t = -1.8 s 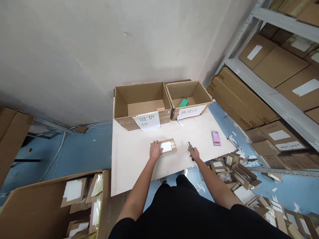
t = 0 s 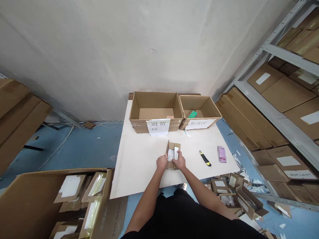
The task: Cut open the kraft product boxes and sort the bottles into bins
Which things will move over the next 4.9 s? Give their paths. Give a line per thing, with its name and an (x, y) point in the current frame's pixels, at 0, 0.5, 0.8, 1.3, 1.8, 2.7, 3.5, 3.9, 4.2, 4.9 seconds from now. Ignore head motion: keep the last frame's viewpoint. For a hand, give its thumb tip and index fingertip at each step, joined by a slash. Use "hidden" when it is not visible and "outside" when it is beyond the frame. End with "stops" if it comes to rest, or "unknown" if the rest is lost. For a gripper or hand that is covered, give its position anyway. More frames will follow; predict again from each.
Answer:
left hand: (166, 154)/(165, 160) (167, 155)/(166, 160) (166, 155)/(166, 161) (163, 156)/(164, 162) (171, 162)/(173, 162) (174, 172)/(172, 167) (175, 172)/(172, 169) (173, 171)/(172, 171) stops
right hand: (174, 160)/(177, 151) (179, 160)/(181, 154) (181, 160)/(183, 155) (182, 160)/(184, 157) (182, 159)/(179, 156) (177, 154)/(174, 147) (174, 166)/(170, 153) (175, 165)/(170, 151) (178, 157)/(175, 145) (172, 150)/(173, 144)

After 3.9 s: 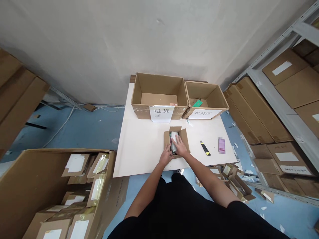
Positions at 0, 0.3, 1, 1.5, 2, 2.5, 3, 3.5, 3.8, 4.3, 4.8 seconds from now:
small kraft shipping box with white padding: (175, 142) (175, 142) (175, 141) (175, 141) (171, 137) (159, 137) (153, 140) (150, 142) stops
green product carton: (174, 141) (174, 141) (174, 141) (173, 141) (172, 139) (177, 136) (177, 145) (178, 140) (178, 141) (181, 143) (182, 140)
clear plastic wrap: hidden hidden hidden hidden (173, 137) (178, 132) (183, 142) (191, 147) stops
left hand: (173, 158)/(172, 158) (173, 157)/(171, 158) (173, 157)/(172, 157) (173, 156)/(172, 156) (169, 151)/(170, 151) (157, 151)/(156, 153) (152, 153)/(150, 155) (148, 153)/(149, 151) (155, 148)/(157, 144) (169, 148)/(172, 144) (185, 144)/(181, 136)
right hand: (175, 152)/(171, 139) (179, 145)/(176, 133) (174, 138)/(174, 132) (173, 141)/(172, 136) (174, 144)/(172, 140) (182, 141)/(182, 136) (178, 155)/(179, 153) (176, 143)/(181, 136) (177, 144)/(182, 137) (180, 147)/(183, 140) (180, 146)/(185, 137)

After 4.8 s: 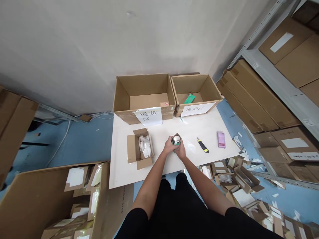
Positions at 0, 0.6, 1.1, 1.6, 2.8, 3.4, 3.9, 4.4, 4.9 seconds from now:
green product carton: (176, 141) (178, 145) (180, 146) (171, 148) (166, 151) (171, 147) (168, 148) (174, 144) (176, 148)
light blue bottle with silver lid: (176, 139) (177, 144) (177, 145) (170, 148) hidden (170, 146) (168, 147) (184, 126) (184, 138)
clear plastic wrap: (190, 147) (190, 147) (187, 146) (182, 145) (142, 144) (137, 152) stops
left hand: (179, 146)/(175, 137) (179, 150)/(175, 138) (179, 149)/(176, 141) (170, 152)/(169, 143) (142, 148)/(140, 142) (170, 153)/(169, 140) (170, 152)/(168, 143) (177, 149)/(169, 135) (189, 136)/(175, 123)
right hand: (175, 148)/(179, 137) (187, 153)/(186, 145) (188, 150)/(187, 148) (185, 151)/(186, 143) (163, 141)/(162, 137) (171, 149)/(172, 144) (168, 151)/(169, 145) (182, 127)/(185, 110) (182, 130)/(186, 110)

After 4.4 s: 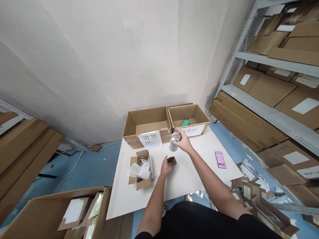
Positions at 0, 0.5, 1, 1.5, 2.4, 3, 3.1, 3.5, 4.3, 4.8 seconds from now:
light blue bottle with silver lid: (174, 141) (174, 149) (178, 144) (179, 137) (175, 139) (176, 139) (176, 140) (177, 141) (170, 150) (167, 158)
left hand: (175, 167)/(168, 155) (177, 147)/(165, 138) (178, 139)/(164, 130) (183, 133)/(164, 123) (179, 133)/(163, 123) (179, 134)/(162, 123) (179, 135)/(162, 124) (179, 137)/(164, 126) (170, 145)/(163, 138) (167, 161)/(164, 150)
right hand: (173, 141)/(175, 129) (171, 142)/(174, 129) (178, 152)/(179, 133) (180, 150)/(183, 129) (176, 149)/(178, 129) (176, 146)/(180, 127) (176, 147)/(180, 128) (178, 148)/(180, 129) (175, 160)/(174, 142) (170, 169)/(170, 158)

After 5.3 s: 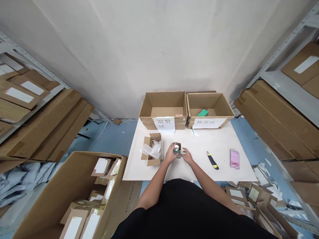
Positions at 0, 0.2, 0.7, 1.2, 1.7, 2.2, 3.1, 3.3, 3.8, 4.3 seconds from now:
small kraft shipping box with white padding: (154, 149) (154, 149) (154, 149) (154, 149) (154, 149) (154, 149) (157, 149) (156, 149) (184, 162) outside
green product carton: (177, 151) (177, 151) (176, 147) (189, 116) (194, 112) (194, 112) (194, 112) (194, 112) (194, 112) hidden
light blue bottle with silver lid: (177, 149) (177, 149) (176, 145) (189, 114) (195, 111) hidden hidden hidden hidden hidden
clear plastic wrap: (150, 151) (150, 151) (150, 151) (150, 151) (150, 151) (150, 151) (153, 152) (154, 153) (183, 163) outside
left hand: (178, 154)/(176, 144) (175, 156)/(172, 147) (175, 150)/(173, 144) (187, 120)/(185, 114) (195, 114)/(192, 105) (182, 126)/(178, 118) (155, 165)/(156, 159) (157, 164)/(159, 161) (183, 176)/(185, 175) outside
right hand: (181, 154)/(182, 149) (180, 154)/(181, 148) (176, 150)/(177, 145) (191, 119)/(192, 110) (196, 113)/(198, 105) (196, 124)/(196, 115) (164, 162)/(165, 154) (165, 161)/(166, 152) (192, 178)/(191, 177) outside

